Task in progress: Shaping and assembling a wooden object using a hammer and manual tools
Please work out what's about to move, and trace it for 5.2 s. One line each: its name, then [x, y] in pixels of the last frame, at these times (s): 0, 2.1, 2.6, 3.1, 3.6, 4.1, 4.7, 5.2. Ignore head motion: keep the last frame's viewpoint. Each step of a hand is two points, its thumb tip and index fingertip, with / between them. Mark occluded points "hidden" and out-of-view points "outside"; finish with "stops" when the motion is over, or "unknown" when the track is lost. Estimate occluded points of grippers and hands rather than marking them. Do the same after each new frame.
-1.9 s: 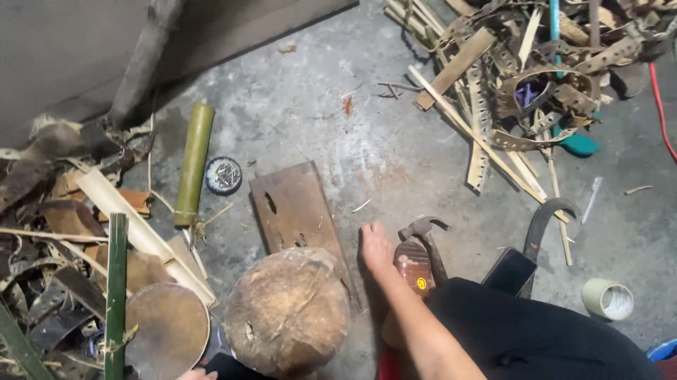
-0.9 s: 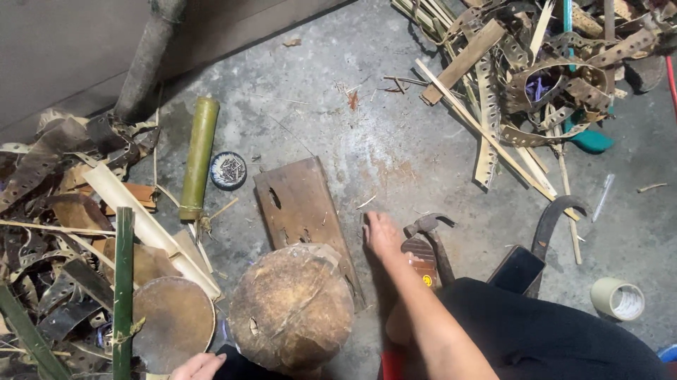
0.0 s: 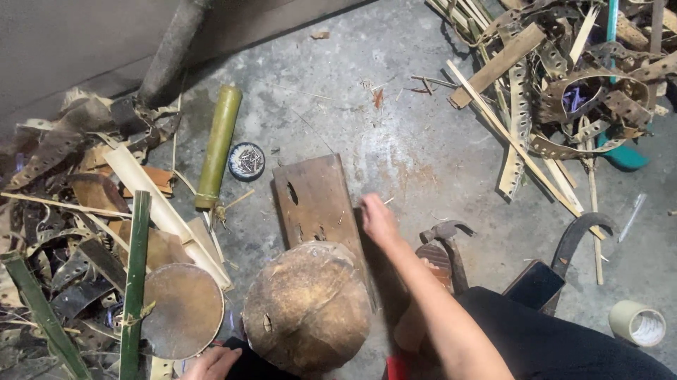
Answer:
right hand: [368, 206]/[359, 207] [380, 206]/[377, 194] [385, 212]/[382, 206] [385, 215]/[380, 205] [388, 206]/[387, 205] [314, 148]/[310, 142] [373, 210]/[373, 205] [330, 158]/[332, 160]

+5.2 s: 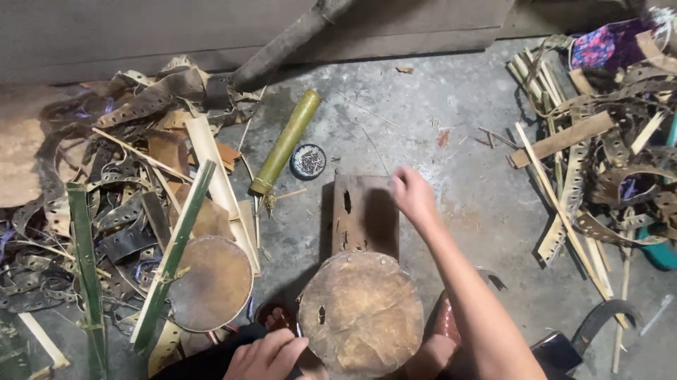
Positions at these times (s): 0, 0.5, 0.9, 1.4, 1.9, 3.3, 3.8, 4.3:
wooden drum with loose round hide cover: [360, 313] [366, 313] [345, 293] [336, 297] [336, 304] [351, 292] [357, 305] [346, 297]
left hand: [307, 370]/[306, 340] [344, 316]/[338, 279] [342, 271]/[340, 257] [327, 262]/[321, 245] [328, 265]/[320, 248] [296, 298]/[292, 292] [339, 330]/[336, 297] [392, 357]/[400, 315]
right hand: [397, 182]/[398, 184] [434, 278]/[430, 299] [395, 285]/[388, 280] [384, 346]/[386, 306] [390, 341]/[395, 364] [397, 318]/[390, 312] [401, 315]/[398, 305] [385, 350]/[382, 359]

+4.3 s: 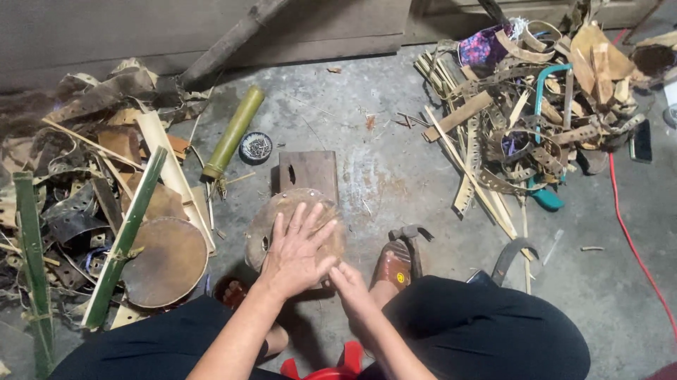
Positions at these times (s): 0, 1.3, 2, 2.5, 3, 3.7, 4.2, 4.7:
left hand: [332, 260]/[334, 223] [318, 271]/[322, 226] [323, 267]/[329, 228] [322, 270]/[343, 241] [326, 270]/[343, 240] [320, 205]/[315, 197] [325, 208]/[325, 201] [331, 210]/[329, 211]
right hand: [330, 268]/[329, 279] [324, 255]/[323, 265] [343, 250]/[344, 236] [346, 221]/[341, 229] [330, 194]/[328, 207] [324, 211]/[322, 198] [334, 232]/[339, 209] [328, 237]/[335, 218]

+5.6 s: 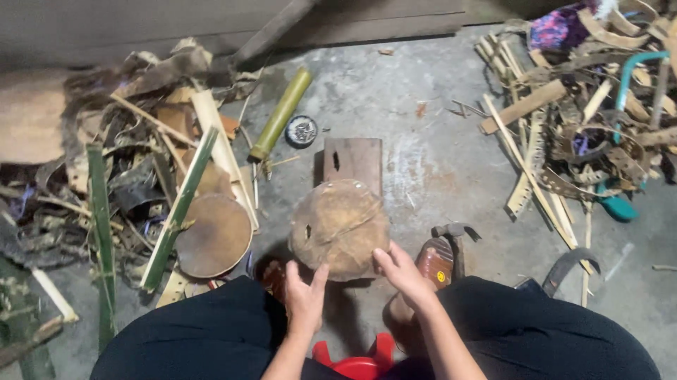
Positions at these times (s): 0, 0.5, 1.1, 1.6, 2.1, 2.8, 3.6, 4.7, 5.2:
left hand: [324, 264]/[301, 264] [332, 267]/[327, 289] [307, 239]/[316, 249] [309, 230]/[310, 245] [303, 229]/[301, 213] [300, 227]/[300, 210] [324, 260]/[302, 242] [352, 274]/[360, 285] [355, 277]/[345, 296]
right hand: [376, 250]/[378, 259] [334, 234]/[336, 224] [329, 244]/[319, 230] [329, 242]/[320, 229] [320, 243]/[314, 230] [311, 263]/[315, 241] [322, 278]/[318, 244] [379, 255]/[375, 263] [376, 255]/[378, 267]

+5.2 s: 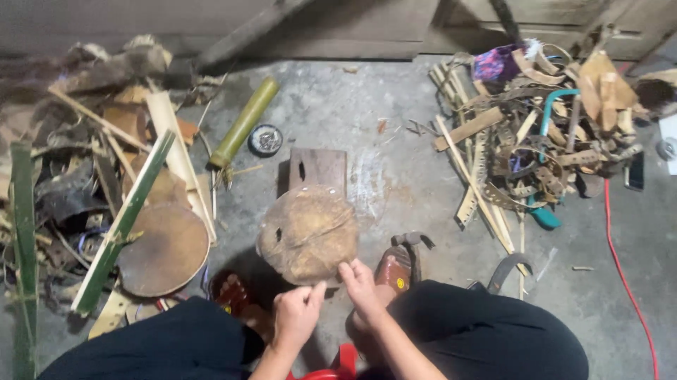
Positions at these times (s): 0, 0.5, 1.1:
left hand: [322, 287]/[311, 307] [325, 270]/[326, 244] [318, 268]/[324, 242]
right hand: [341, 265]/[343, 277] [332, 265]/[334, 277] [344, 322]/[338, 311]

